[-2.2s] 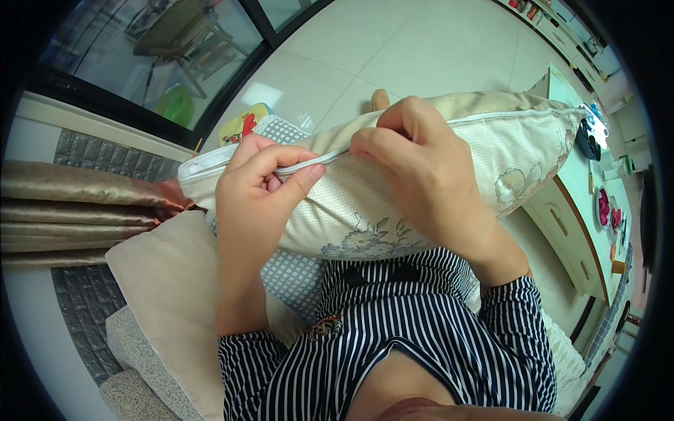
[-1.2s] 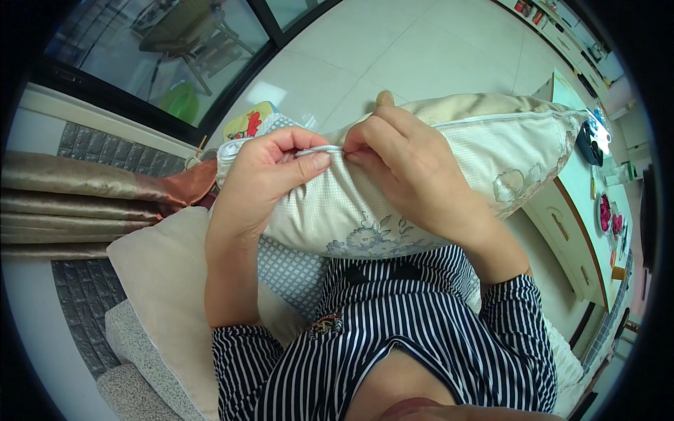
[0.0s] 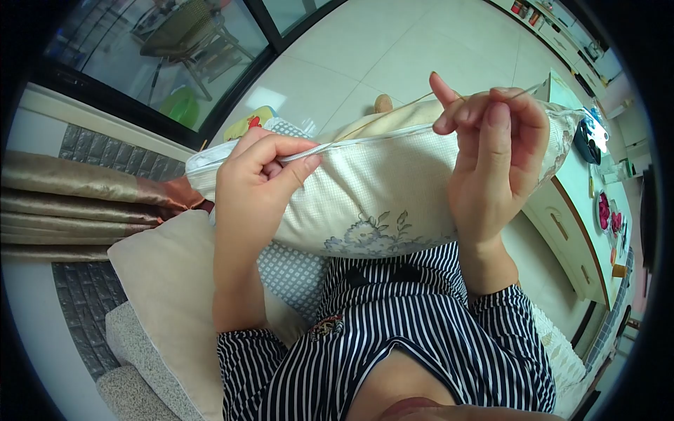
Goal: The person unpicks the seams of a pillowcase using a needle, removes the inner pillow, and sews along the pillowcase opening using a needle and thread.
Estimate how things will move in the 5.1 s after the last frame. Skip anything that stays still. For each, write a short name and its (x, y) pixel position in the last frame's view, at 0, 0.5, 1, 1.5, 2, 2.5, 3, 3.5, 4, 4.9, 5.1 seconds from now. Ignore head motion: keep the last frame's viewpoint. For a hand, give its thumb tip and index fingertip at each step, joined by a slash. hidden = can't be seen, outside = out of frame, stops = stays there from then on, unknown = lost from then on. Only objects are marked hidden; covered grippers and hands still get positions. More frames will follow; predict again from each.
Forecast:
cream floral pillow in its pillowcase: (398, 181) (391, 179) (381, 181) (376, 178) (376, 177) (380, 179) (384, 183) (384, 184) (387, 183) (371, 186) (368, 196)
sewing needle with yellow thread: (520, 94) (409, 122) (326, 153) (321, 157) (316, 161) (322, 159) (326, 160) (317, 159) (275, 166) (426, 120) (454, 114)
left hand: (312, 160)/(309, 148) (295, 162)/(282, 153) (292, 161)/(284, 158) (294, 165)/(279, 155) (299, 167)/(286, 156) (287, 170)/(292, 162) (290, 166)/(302, 163) (299, 166)/(305, 156) (293, 160)/(280, 141) (257, 231)/(233, 213) (215, 227)/(196, 212)
right hand: (503, 111)/(491, 89) (449, 124)/(447, 105) (360, 165)/(344, 148) (360, 172)/(342, 154) (339, 172)/(333, 157) (343, 161)/(334, 151) (346, 158)/(337, 148) (351, 161)/(350, 150) (308, 163)/(299, 152) (433, 106)/(432, 93) (446, 130)/(444, 116)

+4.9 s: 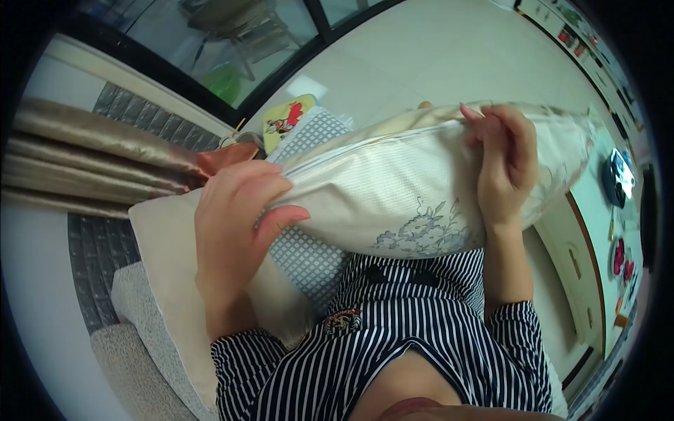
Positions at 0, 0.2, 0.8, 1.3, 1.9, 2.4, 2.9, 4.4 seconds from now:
sewing needle with yellow thread: (479, 130) (504, 130) (516, 146) (390, 167) (368, 161) (366, 161) (366, 166) (360, 164)
left hand: (302, 207)/(282, 185) (257, 198)/(241, 179) (284, 187)/(278, 175) (309, 179)/(306, 157) (323, 169)/(318, 151) (329, 171)/(323, 156) (327, 172)/(324, 158) (318, 165)/(331, 162)
right hand: (486, 119)/(486, 107) (494, 143)/(494, 130) (507, 164)/(502, 142) (413, 178)/(411, 161) (402, 175)/(392, 157) (401, 181)/(391, 160) (397, 189)/(386, 169) (385, 167)/(374, 156)

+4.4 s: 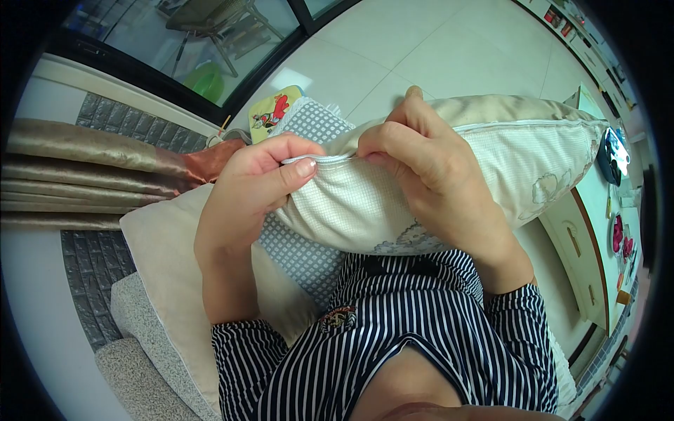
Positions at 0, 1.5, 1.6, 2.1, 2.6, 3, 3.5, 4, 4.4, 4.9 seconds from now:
cream floral pillow in its pillowcase: (423, 179) (434, 175) (433, 174) (430, 172) (424, 168) (417, 169) (411, 170) (410, 167) (410, 169) (405, 170)
sewing needle with yellow thread: (353, 157) (301, 161) (305, 161) (332, 144) (519, 68) (341, 140) (316, 145) (317, 146) (315, 151) (320, 149)
left hand: (307, 161)/(321, 157) (320, 165)/(319, 150) (318, 166)/(319, 151) (320, 161)/(318, 144) (277, 147)/(265, 142) (283, 153)/(279, 146) (283, 151)/(280, 145) (296, 161)/(279, 149) (300, 164)/(285, 153) (282, 160)/(285, 150)
right hand: (380, 158)/(367, 148) (339, 168)/(341, 151) (343, 171)/(345, 155) (331, 149)/(338, 133) (511, 88)/(481, 49) (372, 150)/(355, 130) (358, 160)/(341, 139) (362, 173)/(338, 150) (341, 166)/(329, 147) (351, 153)/(335, 144)

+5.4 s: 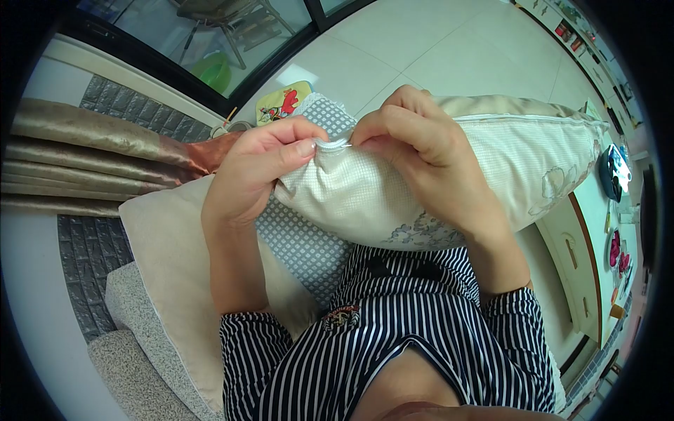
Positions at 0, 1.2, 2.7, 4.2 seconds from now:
sewing needle with yellow thread: (345, 145) (316, 149) (333, 150) (301, 157)
left hand: (306, 145)/(324, 142) (284, 159)/(287, 129) (272, 154)/(275, 143) (275, 150)/(267, 127)
right hand: (372, 142)/(364, 134) (329, 157)/(321, 143) (365, 162)/(357, 149) (333, 162)/(339, 151)

